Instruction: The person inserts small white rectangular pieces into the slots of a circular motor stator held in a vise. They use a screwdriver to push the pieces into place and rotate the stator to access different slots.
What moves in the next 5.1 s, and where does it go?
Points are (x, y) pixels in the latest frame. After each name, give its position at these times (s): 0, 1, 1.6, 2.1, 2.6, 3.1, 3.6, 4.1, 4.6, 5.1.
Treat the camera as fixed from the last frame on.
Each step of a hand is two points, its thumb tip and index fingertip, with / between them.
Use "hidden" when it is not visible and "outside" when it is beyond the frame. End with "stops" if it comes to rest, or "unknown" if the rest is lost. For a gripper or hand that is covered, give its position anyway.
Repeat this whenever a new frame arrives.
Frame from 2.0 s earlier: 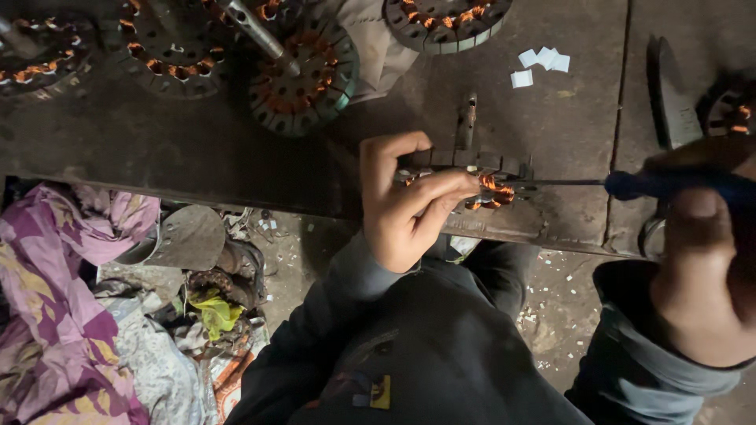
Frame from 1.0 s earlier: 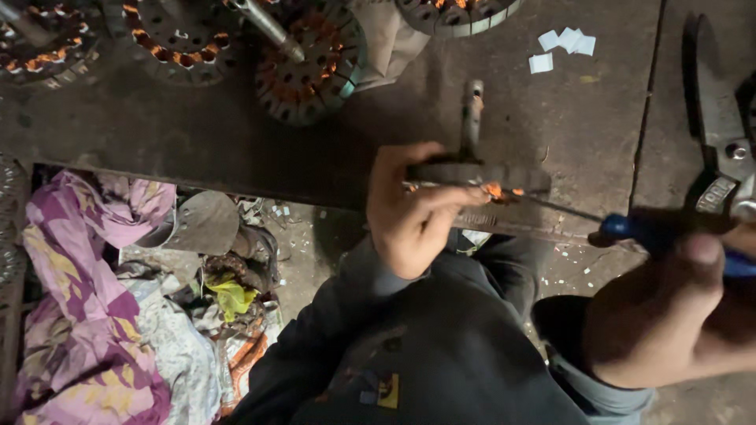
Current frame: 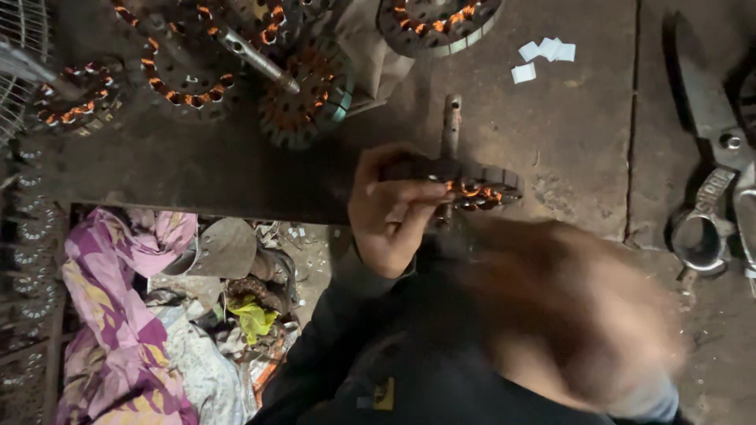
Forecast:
copper-wound motor stator with shaft: (456, 184) (462, 179) (454, 182) (457, 183) (447, 184) (444, 184) (443, 190) (435, 181) (439, 173) (434, 173)
blue-handled screwdriver: (598, 150) (630, 69) stops
small white rectangular piece: hidden hidden (558, 81) (521, 186) (478, 204) (469, 208) (456, 211) (442, 198) hidden hidden
left hand: (440, 188)/(439, 181) (463, 178)/(444, 167) (456, 179)/(439, 169) (455, 193)/(442, 181) (447, 198)/(433, 189) (444, 201)/(434, 193) (442, 207)/(430, 199) (437, 199)/(429, 191) (428, 201)/(434, 193) (427, 194)/(402, 186)
right hand: (482, 271)/(489, 248) (577, 90)/(570, 51) (555, 106)/(565, 84) (524, 194)/(550, 184) (503, 209)/(506, 211) (488, 225)/(480, 212) (482, 229)/(470, 211) (472, 215)/(466, 201) (458, 200)/(451, 186) (461, 195)/(446, 185)

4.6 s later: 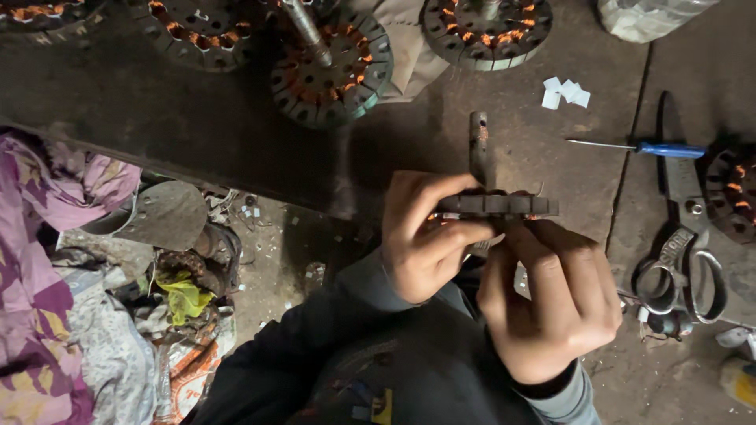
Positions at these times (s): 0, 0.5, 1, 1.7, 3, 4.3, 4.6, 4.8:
copper-wound motor stator with shaft: (493, 207) (491, 206) (487, 205) (499, 211) (475, 257) (535, 178) stops
blue-handled screwdriver: (640, 148) (640, 148) (640, 148) (640, 148) (640, 148) hidden (734, 207) (688, 159)
left hand: (471, 231)/(487, 225) (470, 223)/(462, 212) (483, 222)/(480, 183) (474, 221)/(509, 191) (469, 272)/(472, 237) (539, 198)/(537, 148) (536, 199)/(536, 148) (535, 205)/(538, 153)
right hand: (514, 237)/(519, 223) (520, 233)/(516, 222) (532, 239)/(527, 230) (516, 262)/(517, 220) (477, 279)/(509, 227) unknown

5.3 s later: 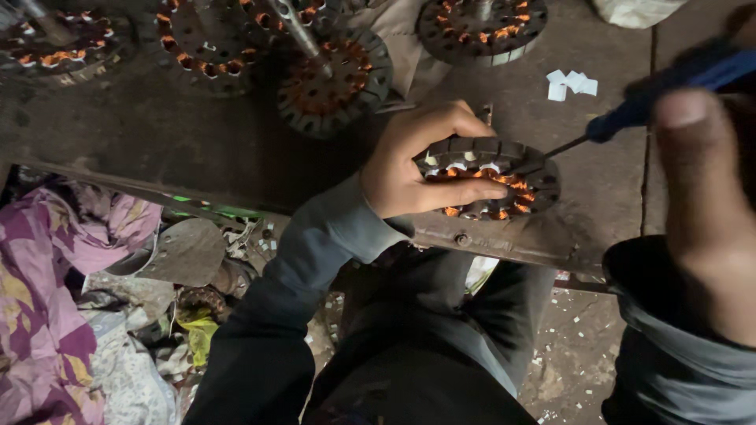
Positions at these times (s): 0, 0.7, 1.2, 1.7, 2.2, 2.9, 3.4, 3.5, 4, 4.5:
copper-wound motor stator with shaft: (488, 177) (499, 185) (497, 184) (496, 184) (495, 180) (459, 183) (487, 179) (491, 177) (491, 185) (491, 187)
blue-handled screwdriver: (608, 125) (613, 161) (638, 181) (667, 192) (679, 191) (676, 160) (674, 146) (623, 124) stops
small white rectangular piece: (555, 78) (555, 78) (555, 78) (555, 78) (555, 78) (555, 78) (555, 78) (555, 78) (577, 80) (638, 38)
left hand: (497, 198)/(488, 147) (497, 200)/(493, 147) (497, 196)/(494, 149) (497, 195)/(496, 155) (497, 191)/(496, 150) (483, 183)/(478, 138) (494, 186)/(483, 154) (497, 185)/(486, 152) (497, 197)/(481, 164) (492, 197)/(481, 162)
right hand: (670, 120)/(644, 141) (663, 170)/(654, 155) (682, 180)/(663, 160) (715, 200)/(685, 182) (724, 202)/(702, 186) (544, 176)/(584, 64) (738, 119)/outside (719, 108)/(735, 93) (592, 99)/(571, 65) (638, 73)/(645, 50)

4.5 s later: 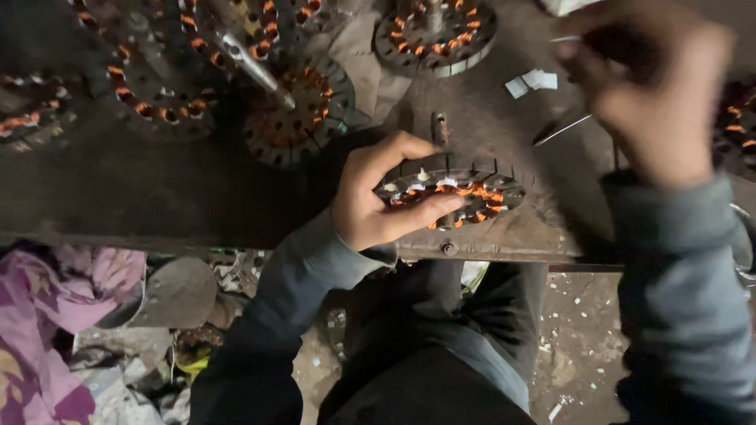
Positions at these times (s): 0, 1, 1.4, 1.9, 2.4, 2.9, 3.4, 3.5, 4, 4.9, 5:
copper-wound motor stator with shaft: (451, 194) (441, 195) (443, 192) (445, 192) (451, 184) (433, 207) (427, 234) (427, 241) (428, 249) (423, 188) (424, 187)
blue-handled screwdriver: (579, 122) (579, 122) (579, 122) (579, 122) (579, 122) (579, 122) (579, 122) (579, 122) (579, 122) (571, 107) (592, 87)
small white rectangular piece: (565, 39) (450, 204) (434, 191) (425, 190) (414, 204) (401, 221) hidden hidden hidden hidden hidden
left hand: (454, 203)/(439, 171) (453, 226)/(457, 206) (450, 216)/(459, 202) (441, 211)/(464, 203) (441, 218)/(439, 207) (442, 242)/(428, 173) (431, 261)/(415, 218) (432, 262)/(417, 223) (429, 262)/(419, 226) (427, 200)/(407, 159) (424, 198)/(405, 155)
right hand: (574, 68)/(577, 46) (492, 218)/(500, 216) (491, 217)/(487, 208) (505, 218)/(495, 206) (501, 217)/(486, 204) (453, 262)/(491, 160) (409, 266)/(449, 202) (413, 268)/(446, 208) (411, 261)/(444, 206) (611, 104)/(586, 65) (607, 108)/(582, 66)

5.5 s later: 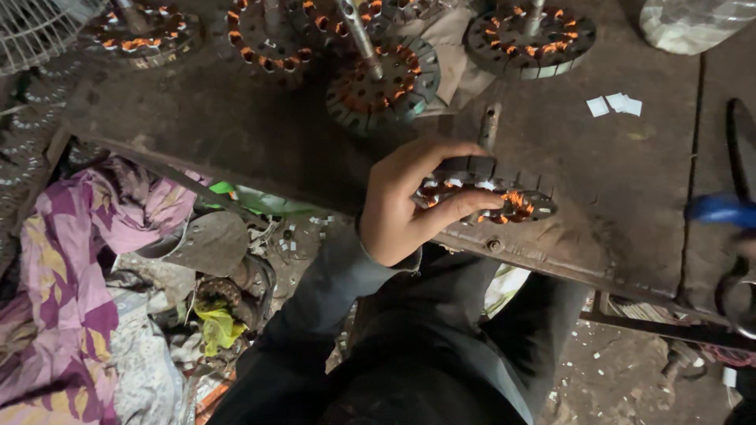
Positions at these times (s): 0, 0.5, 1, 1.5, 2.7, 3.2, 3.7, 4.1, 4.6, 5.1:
blue-handled screwdriver: (703, 209) (608, 167) (576, 209) (585, 217) (635, 187) (590, 222) (594, 239) (608, 208) hidden hidden
left hand: (489, 200)/(474, 151) (491, 201)/(478, 154) (480, 205)/(462, 164) (493, 205)/(472, 165) (491, 212)/(480, 160) (495, 222)/(507, 180) (499, 221)/(510, 170) (508, 213)/(505, 173) (485, 188)/(486, 164) (503, 227)/(488, 173)
right hand: (656, 159)/(653, 113) (631, 164)/(621, 145) (631, 217)/(668, 214) (645, 222)/(663, 226) (708, 185)/(677, 180) (637, 226)/(664, 225) (645, 261)/(662, 263) (649, 212)/(675, 200) (438, 161)/(456, 148) (728, 241)/(730, 219)

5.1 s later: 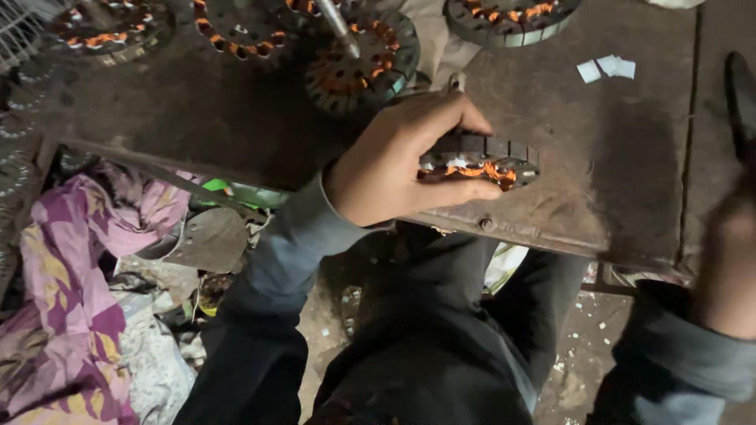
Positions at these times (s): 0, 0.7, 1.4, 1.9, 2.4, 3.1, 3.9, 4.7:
copper-wound motor stator with shaft: (476, 163) (473, 163) (471, 150) (463, 159) (455, 155) (453, 148) (462, 146) (452, 160)
small white rectangular piece: (610, 65) (610, 65) (549, 129) (508, 172) (484, 171) (474, 160) hidden (487, 179)
left hand: (492, 193)/(474, 136) (484, 181)/(473, 141) (485, 175)/(473, 136) (473, 185)/(458, 148) (469, 185)/(449, 148) (462, 175)/(446, 136) (469, 171)/(455, 129) (460, 186)/(451, 157)
right hand: (727, 195)/(729, 172) (626, 180)/(627, 156) (631, 64)/(613, 38) (519, 179)/(540, 199) (497, 185)/(512, 190) (491, 182)/(484, 167) (515, 178)/(501, 161) (502, 190)/(506, 192)

